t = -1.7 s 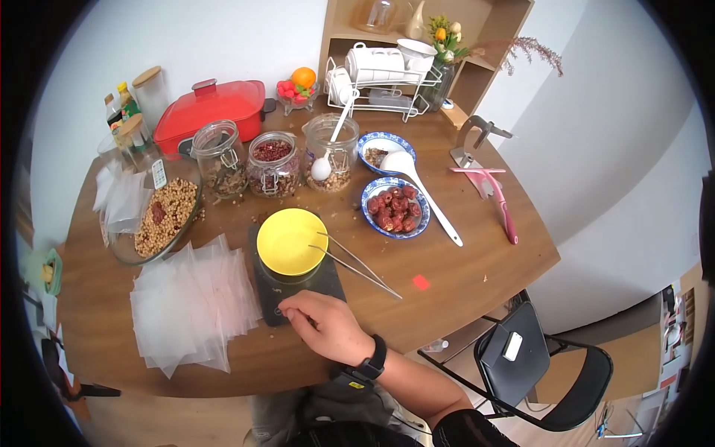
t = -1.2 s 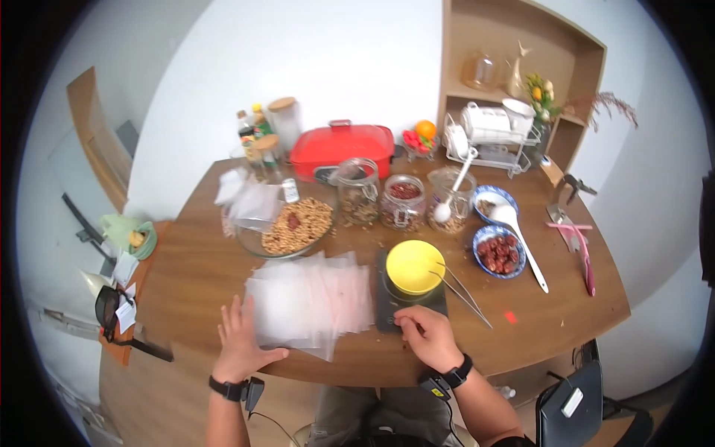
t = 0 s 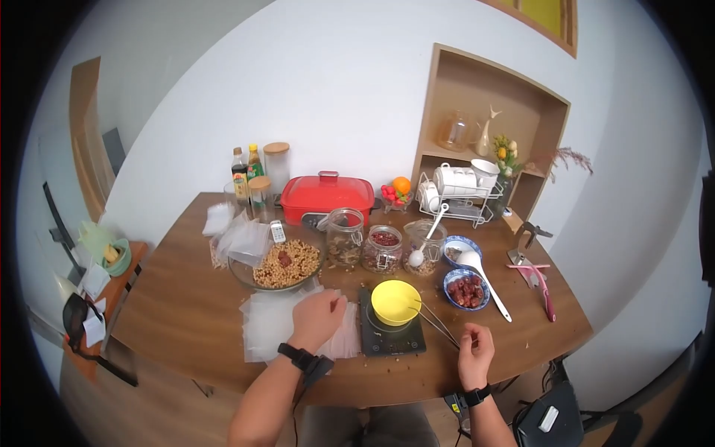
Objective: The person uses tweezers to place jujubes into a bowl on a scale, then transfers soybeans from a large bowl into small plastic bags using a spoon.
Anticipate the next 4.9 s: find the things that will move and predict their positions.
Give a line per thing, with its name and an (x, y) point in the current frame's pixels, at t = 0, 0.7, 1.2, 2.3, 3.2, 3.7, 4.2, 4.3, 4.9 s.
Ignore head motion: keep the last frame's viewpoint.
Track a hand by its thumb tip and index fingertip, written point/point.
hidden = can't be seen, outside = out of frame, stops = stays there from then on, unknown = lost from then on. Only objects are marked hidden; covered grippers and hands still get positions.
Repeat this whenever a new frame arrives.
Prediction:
metal tweezers: (437, 323) (437, 320) (431, 315) (442, 310) (298, 254) (311, 254) (300, 251) (301, 250) (327, 244)
left hand: (342, 301)/(333, 309) (333, 301)/(328, 311) (330, 296)/(324, 307) (265, 260)/(268, 259) (254, 274)/(254, 271) stops
right hand: (464, 337)/(465, 328) (440, 335)/(445, 329) (439, 331)/(442, 324) (449, 329)/(452, 328) (313, 260)/(315, 257) (321, 262)/(327, 256) (314, 259)/(321, 254) (316, 259)/(323, 255) (344, 257)/(352, 254)

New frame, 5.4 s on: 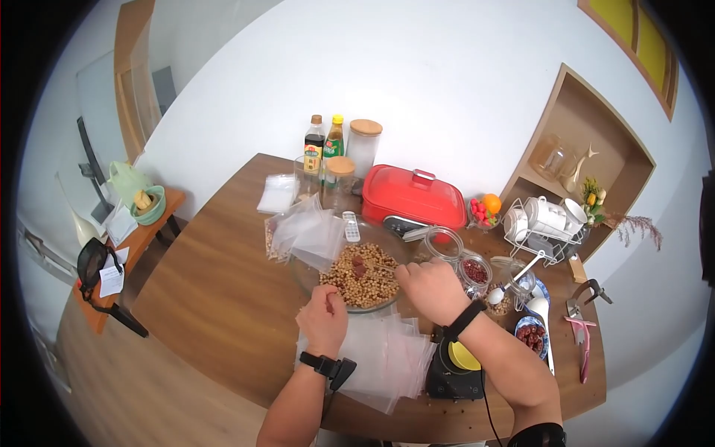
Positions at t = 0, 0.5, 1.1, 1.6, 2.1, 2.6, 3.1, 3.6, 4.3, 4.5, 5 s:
metal tweezers: (391, 268) (381, 267) (494, 310) (549, 352) (437, 289) (377, 268) (379, 267) (468, 299) (543, 351) (544, 359) (538, 372)
red jujube: (360, 270) (357, 270) (468, 297) (440, 323) stops
red jujube: (357, 261) (357, 261) (357, 261) (357, 261) (357, 261) (357, 261) (359, 258) (446, 277) (539, 336) hidden hidden
right hand: (409, 283)/(409, 280) (399, 281)/(400, 279) (505, 326)/(510, 320) (553, 368)/(558, 365) (454, 309)/(462, 303) (386, 280)/(398, 277) (384, 279)/(393, 278) (480, 325)/(487, 320) (543, 364)/(548, 362) (547, 377)/(551, 374) (538, 390)/(542, 388)

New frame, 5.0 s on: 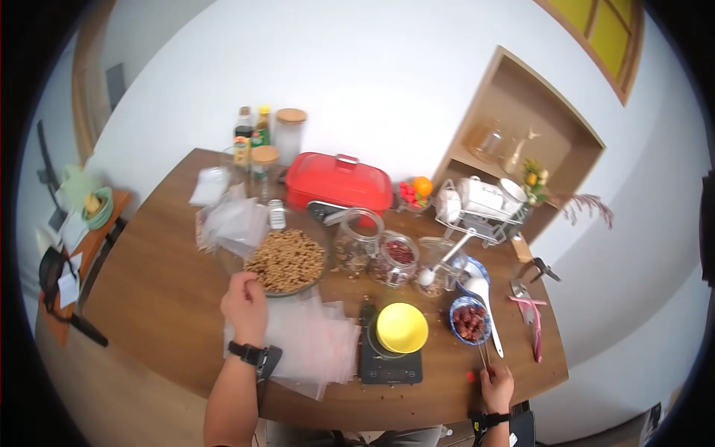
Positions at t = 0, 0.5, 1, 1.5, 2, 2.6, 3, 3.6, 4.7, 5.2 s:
metal tweezers: (484, 353) (482, 357) (486, 370) stops
right hand: (485, 372)/(490, 370) (493, 364)/(498, 361) (439, 330)/(436, 348) (430, 335)/(429, 352) stops

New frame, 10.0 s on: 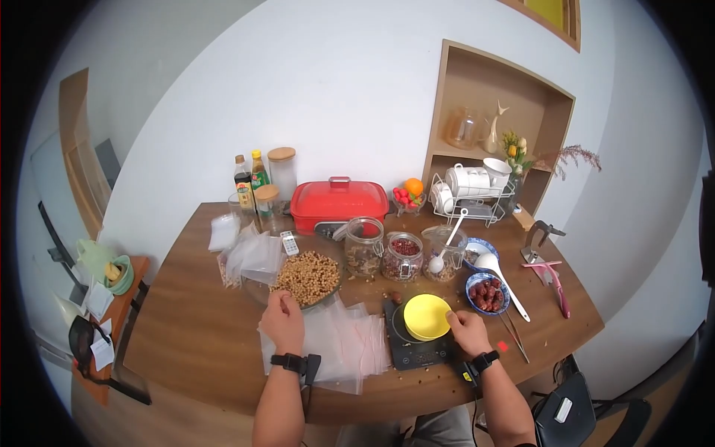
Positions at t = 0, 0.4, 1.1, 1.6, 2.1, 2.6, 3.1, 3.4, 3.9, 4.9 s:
left hand: (286, 296)/(287, 296) (287, 296)/(288, 296) (285, 296)/(288, 295) (312, 309)/(306, 307) (347, 370)/(318, 345) (345, 364)/(333, 347) (328, 367)/(326, 361) (338, 371)/(330, 358) (343, 371)/(329, 355) (344, 373)/(332, 358)
right hand: (450, 314)/(453, 326) (457, 304)/(451, 325) (462, 307)/(451, 324) (464, 306)/(453, 323) (463, 308)/(452, 324) (461, 308)/(453, 324) stops

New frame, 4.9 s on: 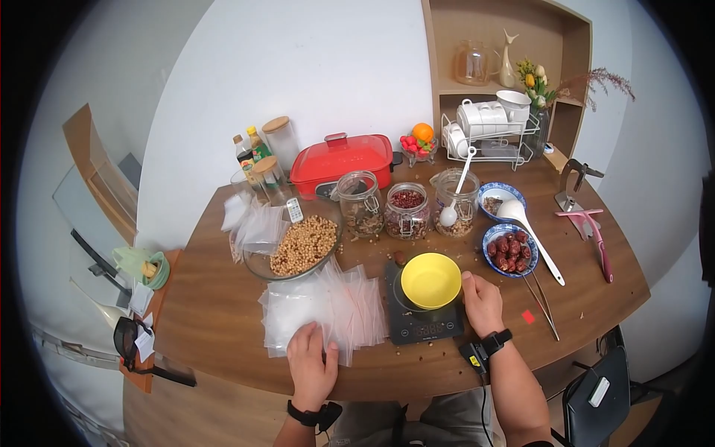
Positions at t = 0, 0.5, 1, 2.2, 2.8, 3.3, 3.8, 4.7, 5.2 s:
stack of clear plastic bags: (323, 312) (323, 312) (323, 312) (323, 314) (314, 316) (309, 324) (310, 331) (320, 317) (320, 313)
right hand: (467, 272)/(462, 290) (466, 273)/(464, 290) (466, 273)/(464, 291) (468, 273)/(466, 288) (355, 338)/(369, 343) (351, 344)/(341, 336) (369, 348)/(349, 337) (469, 276)/(460, 276) (468, 279)/(463, 279)

